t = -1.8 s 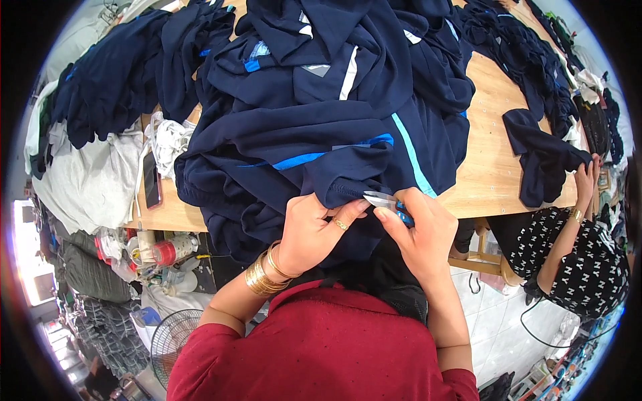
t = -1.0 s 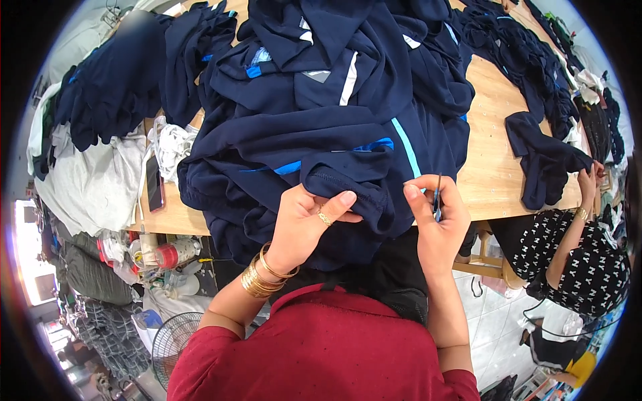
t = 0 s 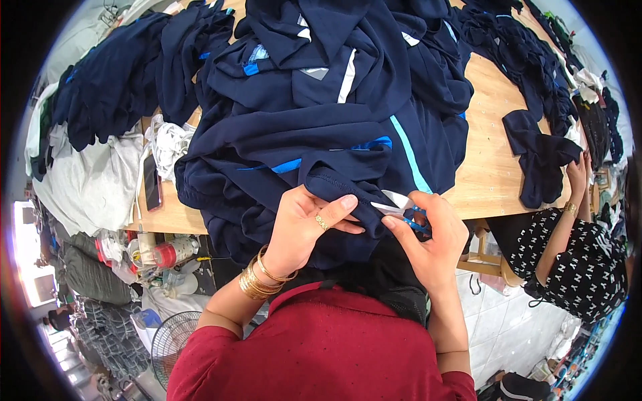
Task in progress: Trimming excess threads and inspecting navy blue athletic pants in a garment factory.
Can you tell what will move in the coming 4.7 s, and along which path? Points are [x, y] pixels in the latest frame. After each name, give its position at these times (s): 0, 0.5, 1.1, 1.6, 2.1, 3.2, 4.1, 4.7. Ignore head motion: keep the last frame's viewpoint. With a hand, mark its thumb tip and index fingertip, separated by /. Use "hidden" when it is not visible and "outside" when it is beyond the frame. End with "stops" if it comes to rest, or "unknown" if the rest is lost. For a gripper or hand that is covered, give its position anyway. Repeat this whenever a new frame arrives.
blue-handled thread snips: [406, 211] [407, 210] [408, 214] [414, 211] [407, 220] [385, 233] [408, 218] [409, 213]
left hand: [348, 198]/[356, 192] [351, 202]/[359, 194] [353, 199]/[361, 195] [356, 198]/[358, 189] [358, 201]/[359, 189] [355, 210]/[358, 195] [359, 199]/[361, 184] [355, 201]/[356, 182]
right hand: [387, 217]/[411, 200] [386, 219]/[409, 202] [389, 221]/[411, 202] [392, 220]/[414, 201] [391, 225]/[412, 210] [381, 222]/[379, 204] [400, 204]/[401, 195] [395, 218]/[412, 206]

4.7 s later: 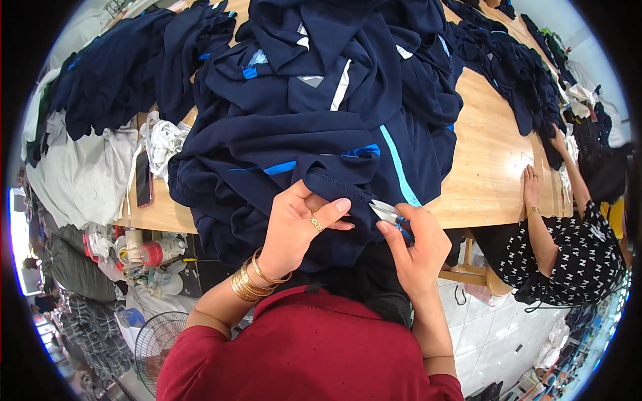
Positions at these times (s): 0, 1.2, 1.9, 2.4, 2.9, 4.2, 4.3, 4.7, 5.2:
blue-handled thread snips: [394, 218] [394, 216] [397, 217] [394, 219] [392, 219] [416, 218] [411, 218] [393, 232] [435, 213]
right hand: [381, 222]/[397, 211] [380, 218]/[399, 207] [383, 220]/[399, 210] [380, 224]/[397, 211] [380, 223]/[396, 210] [392, 203]/[398, 192] [386, 209]/[399, 191] [373, 223]/[372, 198] [417, 199]/[414, 202]

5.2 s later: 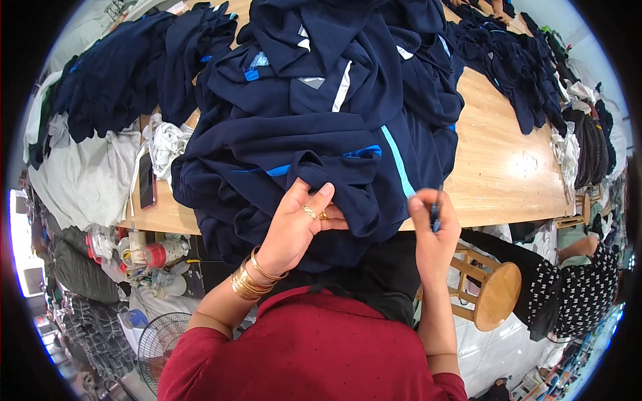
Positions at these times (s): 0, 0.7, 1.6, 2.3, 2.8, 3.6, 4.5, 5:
blue-handled thread snips: [436, 213] [378, 181] [429, 150] [433, 159] [416, 149] [381, 198] [431, 222] [406, 217]
navy athletic shorts with blue stripe: [286, 165] [290, 171] [285, 187] [299, 193] [322, 201] [302, 188] [303, 186] [297, 188]
left hand: [325, 185]/[336, 176] [301, 190]/[292, 152] [214, 146]/[222, 168] [319, 184]/[317, 172] [328, 202]/[325, 187] [356, 185]/[363, 177] [384, 204]/[387, 200] [383, 207]/[384, 202]
right hand: [419, 199]/[416, 202] [368, 182]/[373, 161] [406, 145]/[401, 149] [403, 153]/[399, 156] [394, 150]/[388, 150] [381, 198]/[390, 186] [416, 221]/[427, 211] [396, 220]/[409, 219]

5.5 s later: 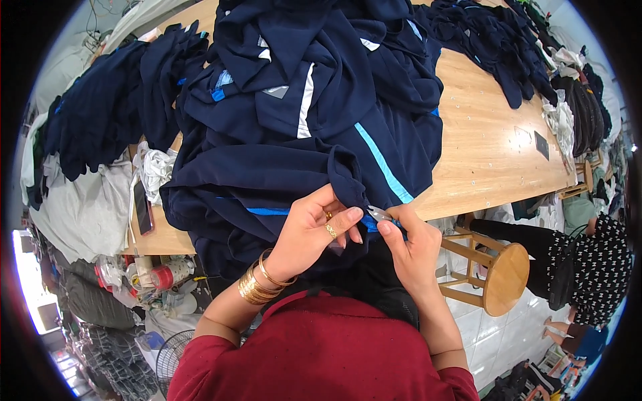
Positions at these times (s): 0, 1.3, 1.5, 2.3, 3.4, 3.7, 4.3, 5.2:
blue-handled thread snips: [384, 218] [446, 200] [396, 198] [382, 157] [465, 142] [358, 148] [450, 115] [523, 169]
navy athletic shorts with blue stripe: [276, 200] [261, 198] [259, 200] [272, 207] [276, 173] [269, 174] [271, 175] [298, 178]
left hand: [358, 211]/[362, 204] [325, 211]/[341, 199] [323, 214]/[341, 198] [162, 192]/[175, 173] [165, 199]/[162, 184] [175, 200]/[181, 201] [173, 198]/[183, 182] [197, 209]/[186, 169]
right hand: [374, 222]/[387, 219] [420, 183]/[417, 179] [372, 191]/[368, 169] [361, 148]/[361, 151] [452, 139]/[453, 127] [352, 143]/[358, 110] [438, 114]/[434, 108] [506, 158]/[506, 148]

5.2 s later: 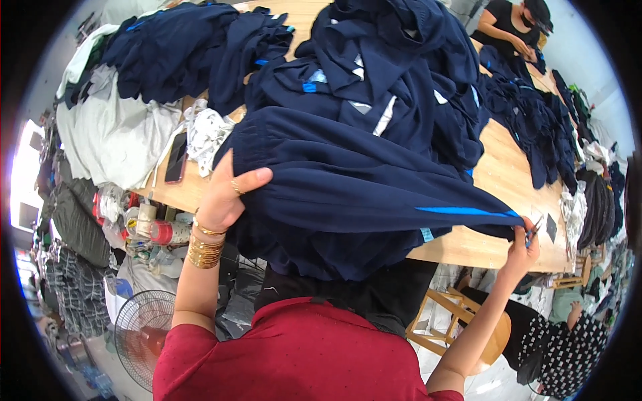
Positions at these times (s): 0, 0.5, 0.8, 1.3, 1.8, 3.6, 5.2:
blue-handled thread snips: [532, 234] [542, 246] [558, 213] [497, 216] [477, 219] [482, 226] [482, 226]
navy athletic shorts with blue stripe: [351, 185] [373, 180] [393, 142] [385, 165] [410, 176] [451, 249] [449, 292]
left hand: [266, 172]/[263, 134] [297, 197]/[290, 129] [318, 82]/[324, 43] [324, 124]/[325, 100] [361, 151]/[356, 131] [464, 368]/[477, 336] [438, 256]/[440, 262]
right hand: [519, 224]/[522, 216] [532, 239]/[534, 231] [547, 206]/[550, 200] [488, 218]/[495, 210] [470, 219]/[485, 209] [416, 240]/[421, 226] [487, 328]/[490, 318]

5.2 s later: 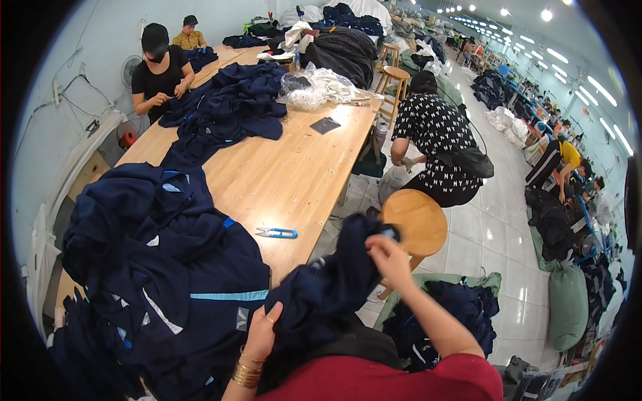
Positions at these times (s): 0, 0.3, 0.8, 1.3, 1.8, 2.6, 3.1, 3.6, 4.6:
navy athletic shorts with blue stripe: [326, 286] [325, 302] [353, 284] [351, 238] [319, 303] [303, 304] [250, 231] [130, 311] [164, 331]
left hand: [276, 304]/[287, 298] [359, 320]/[342, 324] [328, 295]/[338, 282] [316, 288]/[306, 255] [310, 285]/[285, 260] [255, 278]/[246, 245] [85, 315]/[93, 292] unknown
right hand: [379, 248]/[370, 243] [317, 314]/[310, 305] [355, 275]/[350, 267] [341, 286]/[342, 244] [315, 261]/[304, 236] [281, 234]/[252, 207] [278, 43]/[265, 45] [171, 239]/[155, 224] [266, 303]/[240, 283]

